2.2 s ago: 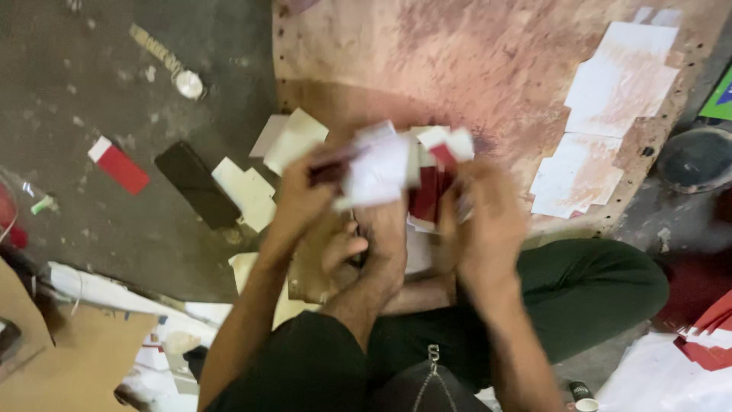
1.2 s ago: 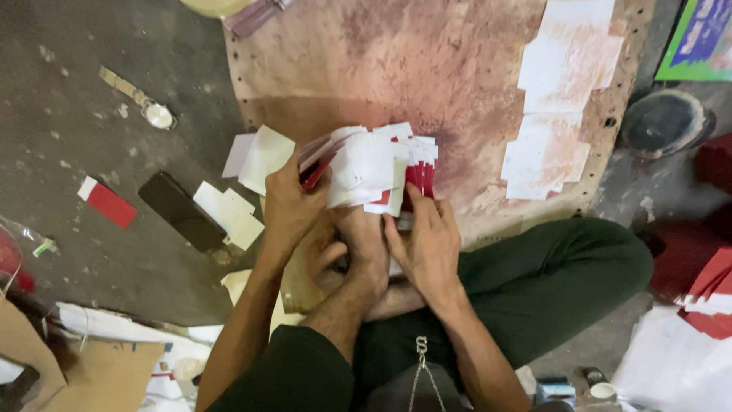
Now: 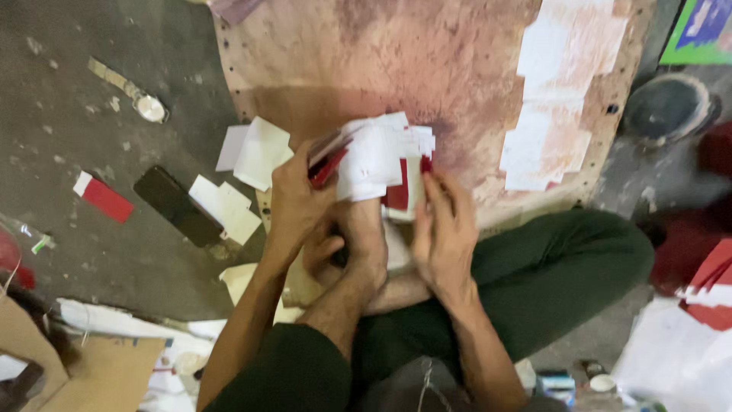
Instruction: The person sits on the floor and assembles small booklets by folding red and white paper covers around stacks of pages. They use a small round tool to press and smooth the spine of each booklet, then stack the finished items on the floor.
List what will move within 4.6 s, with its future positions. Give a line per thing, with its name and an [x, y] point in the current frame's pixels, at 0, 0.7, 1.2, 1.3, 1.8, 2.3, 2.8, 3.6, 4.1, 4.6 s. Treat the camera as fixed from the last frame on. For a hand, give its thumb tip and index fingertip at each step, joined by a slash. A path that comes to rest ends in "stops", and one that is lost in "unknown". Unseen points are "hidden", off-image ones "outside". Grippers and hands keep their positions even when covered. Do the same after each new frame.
stack of red and white folded paper covers: [360, 158] [370, 145] [382, 138] [366, 131] [383, 166] [374, 158] [389, 181] [388, 166] [375, 171] [380, 171]
left hand: [328, 170]/[325, 137] [362, 170]/[354, 151] [366, 140]/[352, 117] [369, 152]/[366, 130] [377, 179]/[372, 157] [348, 158]/[340, 150] [381, 178]/[366, 152] [369, 169]/[354, 139] [358, 173]/[340, 148] [362, 157]/[340, 133]
right hand: [413, 201]/[419, 180] [415, 211]/[422, 190] [408, 191]/[428, 162] [408, 185]/[425, 158] [412, 210]/[422, 185] [402, 207]/[419, 187] [412, 183]/[421, 153] [434, 169]/[432, 146] [424, 179]/[436, 170] [407, 183]/[415, 152]

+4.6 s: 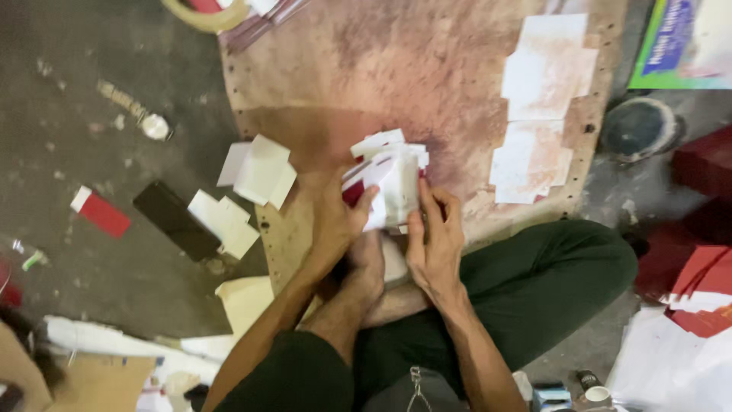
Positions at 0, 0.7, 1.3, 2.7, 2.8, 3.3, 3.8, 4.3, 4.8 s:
stack of red and white folded paper covers: [381, 191] [355, 170] [374, 170] [358, 178] [364, 178] [378, 188] [366, 181] [345, 147] [334, 160]
left hand: [364, 178]/[343, 155] [348, 181]/[347, 166] [355, 177]/[350, 172] [350, 194]/[346, 181] [350, 182]/[344, 169] [350, 183]/[342, 169] [370, 184]/[355, 167] [353, 184]/[347, 171] [335, 171]/[329, 170]
right hand: [408, 203]/[415, 174] [429, 206]/[436, 197] [403, 219]/[413, 197] [418, 198]/[420, 184] [407, 201]/[419, 188] [420, 191]/[433, 181] [398, 208]/[400, 194] [394, 220]/[416, 193] [386, 225]/[397, 207]

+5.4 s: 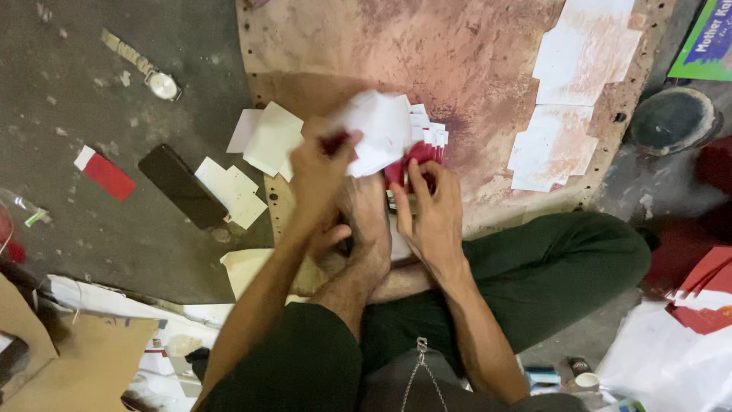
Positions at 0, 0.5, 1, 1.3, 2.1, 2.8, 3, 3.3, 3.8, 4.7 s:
stack of red and white folded paper covers: [368, 133] [364, 174] [343, 197] [331, 199] [335, 146] [379, 179] [378, 182] [334, 162] [380, 187] [332, 162]
left hand: [379, 184]/[368, 166] [350, 178]/[347, 167] [335, 195]/[328, 181] [318, 206]/[302, 200] [344, 164]/[347, 156] [359, 171]/[346, 153] [375, 176]/[362, 165] [341, 165]/[339, 153] [374, 182]/[364, 175] [349, 169]/[344, 161]
right hand: [403, 201]/[415, 175] [417, 190]/[424, 174] [408, 221]/[411, 220] [429, 227]/[434, 220] [393, 210]/[404, 187] [409, 206]/[417, 200] [406, 207]/[408, 186] [390, 213]/[419, 178] [397, 211]/[408, 186] [386, 216]/[399, 196]

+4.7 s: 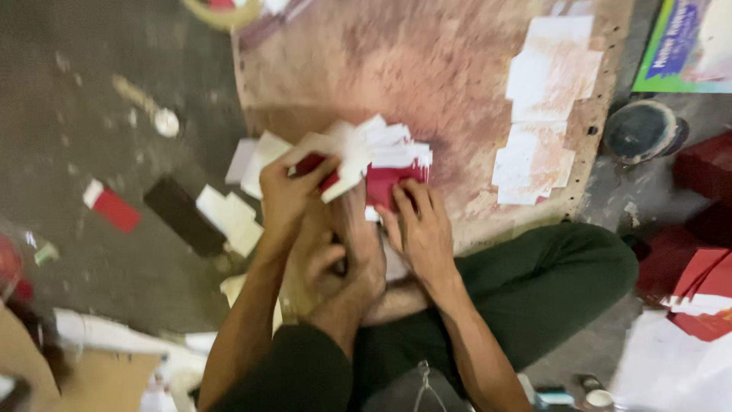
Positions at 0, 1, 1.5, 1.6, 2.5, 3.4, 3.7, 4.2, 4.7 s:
stack of red and white folded paper covers: [332, 160] [403, 192] [402, 175] [412, 187] [444, 168] [436, 169] [428, 192] [431, 192] [426, 188]
left hand: [348, 165]/[343, 160] [403, 207]/[409, 159] [417, 196]/[402, 132] [409, 204]/[389, 124] [388, 149]/[383, 133] [429, 218]/[404, 151] [429, 214]/[419, 134] [415, 211]/[429, 144] [424, 195]/[417, 173]
right hand: [385, 211]/[397, 191] [452, 124]/[428, 141] [441, 165]/[443, 153] [444, 176]/[459, 159] [443, 178]/[481, 130] [537, 182]/[481, 129] [522, 212]/[494, 137] [403, 268]/[437, 194] [458, 175]/[468, 143]

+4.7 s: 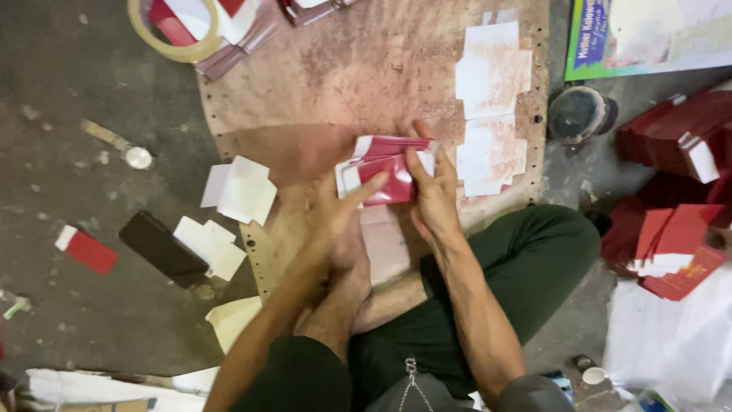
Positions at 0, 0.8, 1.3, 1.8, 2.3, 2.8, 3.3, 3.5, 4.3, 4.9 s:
stack of red and white folded paper covers: [385, 172] [344, 128] [364, 142] [364, 153] [365, 151] [376, 139] [361, 152] [345, 158] [369, 157] [370, 142]
left hand: [384, 176]/[377, 161] [366, 172]/[308, 107] [370, 167]/[335, 113] [349, 155]/[349, 129] [363, 147]/[346, 104] [342, 149]/[348, 135] [349, 154]/[341, 131] [337, 148]/[337, 131] [354, 156]/[353, 136] [369, 178]/[359, 133]
right hand: [411, 154]/[417, 127] [436, 151]/[417, 98] [412, 161]/[423, 101] [350, 192]/[367, 139] [369, 164]/[432, 117] [368, 187]/[367, 149] [363, 191]/[406, 132] [360, 170]/[382, 118] [372, 178]/[399, 129] [382, 169]/[402, 123]

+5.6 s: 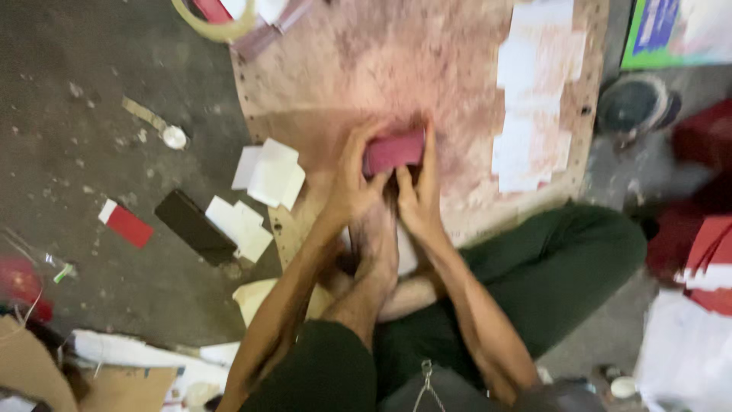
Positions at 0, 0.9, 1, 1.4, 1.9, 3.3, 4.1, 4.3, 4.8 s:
stack of red and white folded paper covers: [393, 151] [391, 153] [391, 143] [375, 140] [382, 169] [381, 172] [384, 173] [408, 117] [390, 98]
left hand: [381, 173]/[380, 123] [383, 162]/[384, 122] [385, 165]/[381, 126] [380, 163]/[382, 126] [380, 176]/[376, 146] [381, 162]/[389, 143] [388, 160]/[391, 143] [366, 154]/[378, 120] [348, 133]/[363, 102]
right hand: [402, 161]/[431, 120] [405, 159]/[456, 119] [400, 161]/[450, 126] [392, 174]/[396, 132] [396, 164]/[402, 128] [397, 149]/[403, 124] [410, 136]/[405, 109] [446, 114]/[462, 82] [422, 92]/[445, 38]

